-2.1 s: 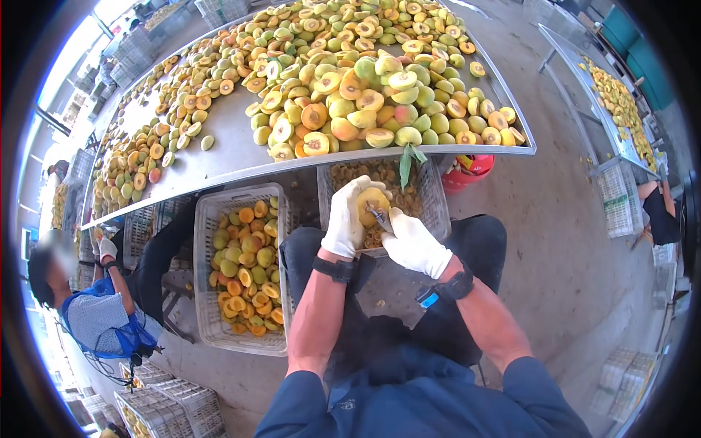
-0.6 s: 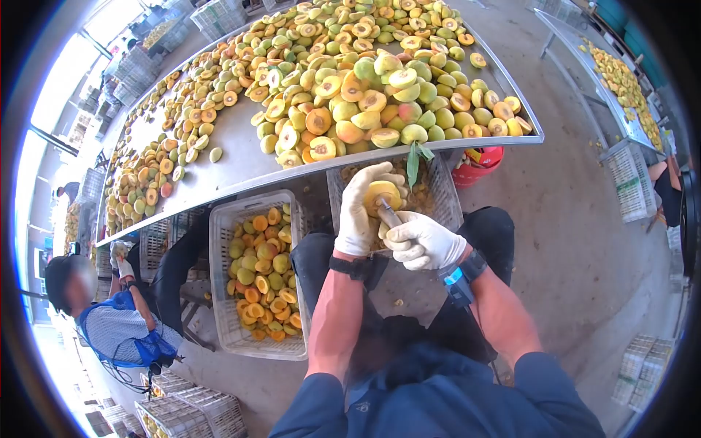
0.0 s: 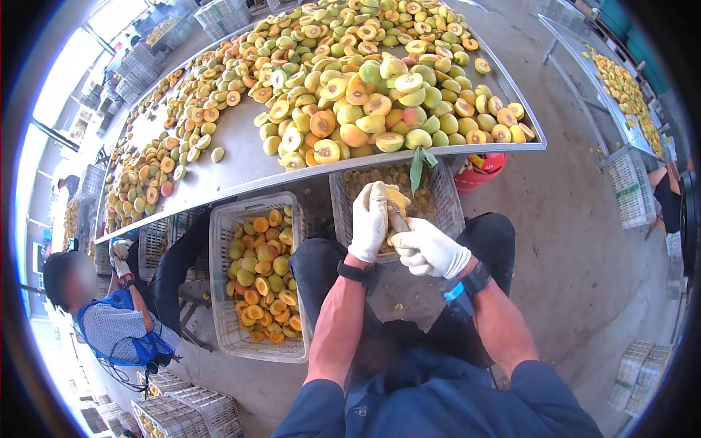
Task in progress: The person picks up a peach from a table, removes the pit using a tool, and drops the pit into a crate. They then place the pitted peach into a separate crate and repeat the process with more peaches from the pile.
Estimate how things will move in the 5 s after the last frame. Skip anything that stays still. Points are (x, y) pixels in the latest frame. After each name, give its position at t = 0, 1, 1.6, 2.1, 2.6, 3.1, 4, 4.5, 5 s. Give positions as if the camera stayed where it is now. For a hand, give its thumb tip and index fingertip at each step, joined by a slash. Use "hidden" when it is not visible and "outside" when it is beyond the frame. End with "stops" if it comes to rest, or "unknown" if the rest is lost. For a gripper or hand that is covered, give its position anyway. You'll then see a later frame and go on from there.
metal pitting tool: (396, 220) (414, 217) (406, 232) (403, 224) (385, 237) (382, 242) (378, 258) (378, 264) (383, 261)
yellow peach half: (394, 201) (304, 202) hidden hidden hidden hidden hidden hidden hidden
yellow-orange peach half: (326, 151) (326, 151) (320, 148) (324, 156) (361, 226) (364, 231) (373, 237) (375, 242) (378, 234)
left hand: (380, 183)/(393, 188) (296, 181)/(295, 177) (326, 146)/(323, 126) (326, 156)/(322, 153) (340, 210)/(371, 203) (343, 218)/(368, 211) (353, 220)/(376, 224) (367, 225)/(386, 232) (362, 216)/(388, 224)
right hand: (396, 238)/(397, 241) (426, 231)/(420, 216) (415, 242)/(410, 236) (415, 239)/(408, 223) (398, 255)/(393, 231) (386, 258)/(390, 239) (382, 271)/(384, 256) (379, 283)/(378, 273) (383, 284)/(384, 283)

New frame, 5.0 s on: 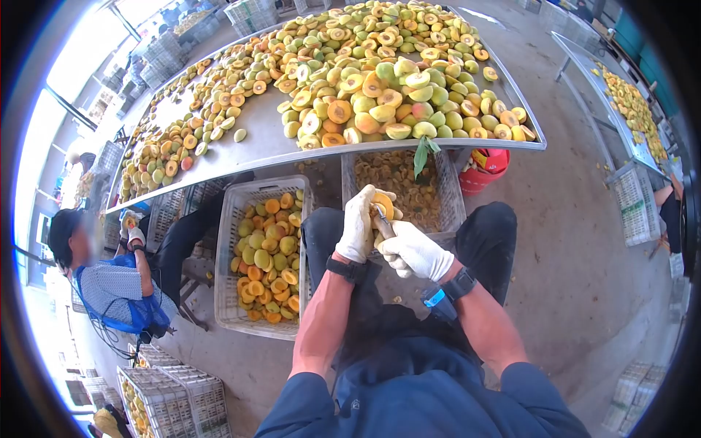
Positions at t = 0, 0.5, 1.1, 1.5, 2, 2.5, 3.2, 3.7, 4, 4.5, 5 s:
metal pitting tool: (383, 224) (405, 185) (411, 198) (410, 206) (419, 224) (425, 219) (395, 226) (391, 233) (387, 232) (387, 233) (393, 234)
yellow-orange peach half: (381, 206) (383, 197) (365, 178) hidden hidden hidden hidden hidden hidden hidden hidden
yellow-green peach half: (398, 131) (398, 131) (398, 131) (398, 131) (400, 129) (383, 157) (382, 211) (374, 221) (375, 224) (378, 227) (386, 214)
left hand: (368, 186)/(391, 197) (380, 186)/(386, 181) (349, 160)/(370, 164) (300, 171)/(293, 174) (406, 124)/(388, 135) (385, 152)/(387, 151) (363, 209)/(387, 193) (358, 202)/(386, 204) (360, 205)/(382, 205) (365, 209)/(381, 216) (379, 200)/(392, 207)
right hand: (381, 246)/(383, 246) (403, 204)/(397, 200) (414, 213)/(419, 206) (418, 221)/(421, 215) (426, 234)/(426, 230) (430, 230)/(432, 225) (401, 241)/(408, 233) (398, 245)/(401, 234) (398, 240)/(398, 231) (397, 249)/(396, 235) (393, 247)/(397, 242)

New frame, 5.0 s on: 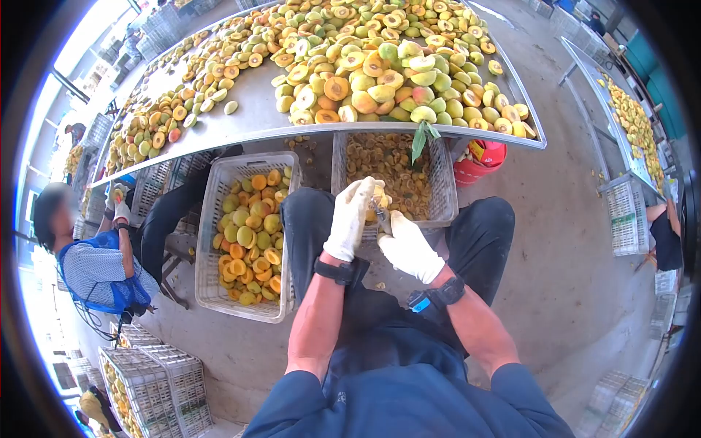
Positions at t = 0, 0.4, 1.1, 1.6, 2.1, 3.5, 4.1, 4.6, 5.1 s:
metal pitting tool: (383, 219) (375, 228) (380, 229) (388, 225) (391, 219) (402, 191) (413, 167) (411, 187) (405, 183)
yellow-green peach half: (378, 197) (369, 205) (372, 206) (388, 203) (390, 207) (388, 183) (292, 143) hidden hidden
left hand: (372, 182)/(385, 190) (358, 185)/(376, 194) (363, 187)/(374, 192) (384, 185)/(395, 193) (399, 192)/(403, 204) (388, 165)/(402, 177) (302, 141)/(288, 137) (377, 113)/(352, 104) (376, 114)/(351, 100)
right hand: (382, 233)/(386, 227) (376, 243)/(378, 230) (382, 241)/(379, 231) (390, 250)/(384, 244) (388, 238)/(388, 237) (405, 206)/(405, 205) (420, 186)/(414, 165) (420, 200)/(415, 193) (411, 195)/(408, 192)

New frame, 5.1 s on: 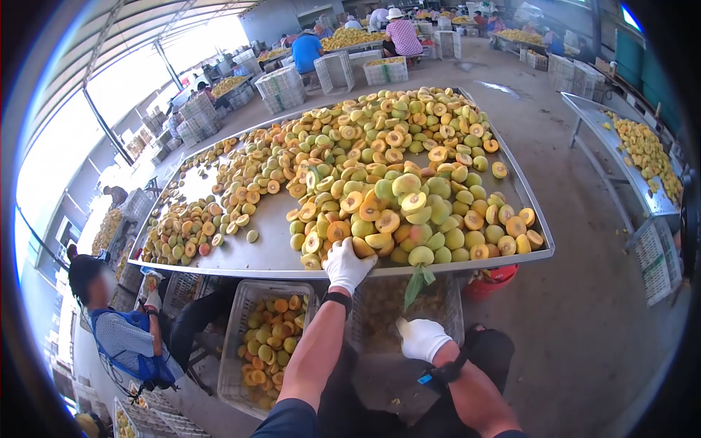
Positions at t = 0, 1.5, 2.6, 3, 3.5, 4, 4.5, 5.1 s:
metal pitting tool: (401, 325) (371, 374) (375, 357) (367, 374) (363, 371) (368, 368) (372, 375) (373, 379)
orange peach half: hidden (348, 358) (349, 367) (354, 366) (354, 366) (357, 364) (361, 371) (370, 364)
left hand: (375, 258)/(353, 244) (330, 353)/(356, 341) (334, 356)/(356, 353) (339, 354)/(362, 347) (337, 356)/(360, 349) (341, 352)/(364, 347) (351, 357)/(369, 357) (358, 352)/(372, 352)
right hand: (405, 338)/(405, 332) (374, 389)/(376, 370) (370, 369)/(376, 363) (370, 385)/(375, 372) (368, 385)/(373, 374) (371, 379)/(376, 370) (372, 388)/(375, 380) (371, 388)/(375, 380)

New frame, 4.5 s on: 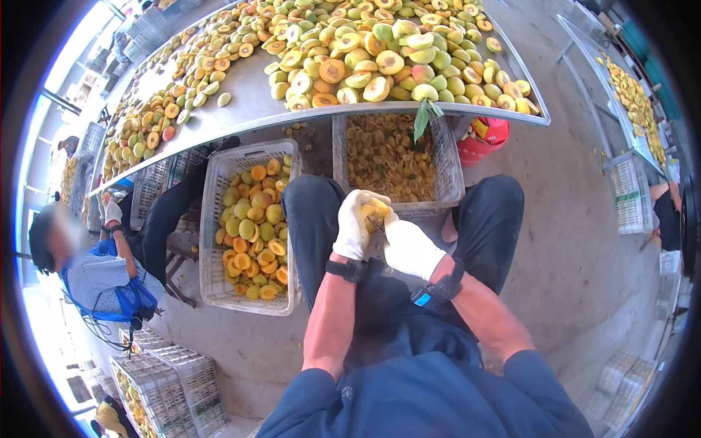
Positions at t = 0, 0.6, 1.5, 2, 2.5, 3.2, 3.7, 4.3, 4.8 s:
metal pitting tool: (383, 222) (388, 224) (395, 206) (416, 167) (419, 159) (409, 174) (410, 170) (394, 201) (387, 220)
orange peach half: (373, 214) (384, 204) (389, 194) (386, 168) (264, 149) hidden hidden hidden hidden
yellow peach half: (376, 89) (376, 89) (376, 89) (376, 89) (376, 89) (370, 81) (386, 183) (366, 204) (373, 209)
left hand: (362, 196)/(382, 196) (369, 189)/(383, 191) (370, 170)/(396, 172) (373, 149)/(390, 154) (275, 150)/(260, 136) (390, 88)/(371, 88) (376, 168)/(396, 162) (341, 187)/(379, 188) (356, 193)/(386, 188)
right hand: (386, 238)/(386, 229) (387, 235)/(389, 226) (392, 222)/(395, 224) (409, 180)/(407, 176) (428, 174)/(426, 150) (419, 185)/(414, 174) (409, 183)/(410, 161) (392, 218)/(393, 201) (398, 232)/(399, 220)

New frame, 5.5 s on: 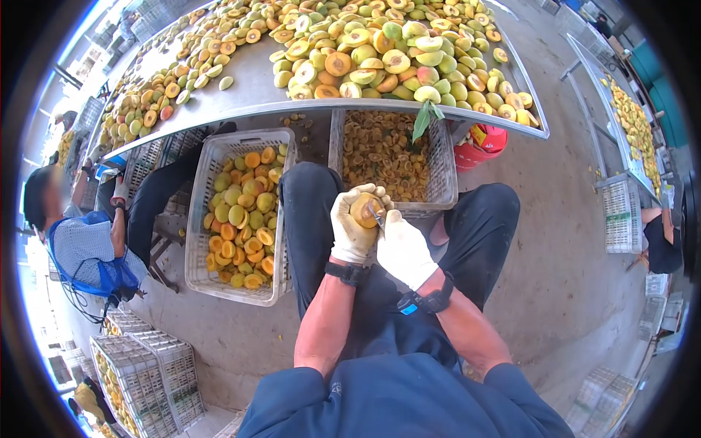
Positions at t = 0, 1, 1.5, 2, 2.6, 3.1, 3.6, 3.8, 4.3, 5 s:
metal pitting tool: (380, 219) (378, 232) (385, 236) (381, 227) (398, 198) (413, 161) (408, 172) (409, 177) stops
yellow peach half: (367, 209) (374, 219) (380, 219) (382, 208) (396, 185) (381, 162) hidden hidden hidden hidden
pale yellow-green peach half: (300, 93) (300, 93) (300, 93) (300, 93) (300, 93) (300, 93) (300, 93) (300, 93) (304, 89) (352, 135)
left hand: (355, 192)/(371, 188) (374, 198)/(382, 192) (384, 197)/(392, 200) (369, 189)/(384, 191) (393, 163)/(401, 175) (382, 147)/(383, 148) (251, 146)/(235, 151) (286, 102)/(273, 106) (310, 90)/(295, 92) (342, 125)/(358, 126)
right hand: (384, 232)/(388, 219) (383, 253)/(385, 242) (382, 257)/(381, 254) (376, 243)/(378, 241) (399, 212)/(392, 217) (415, 180)/(419, 152) (420, 187)/(416, 173) (418, 188)/(415, 179) (418, 191)/(416, 182) (413, 197)/(413, 175)

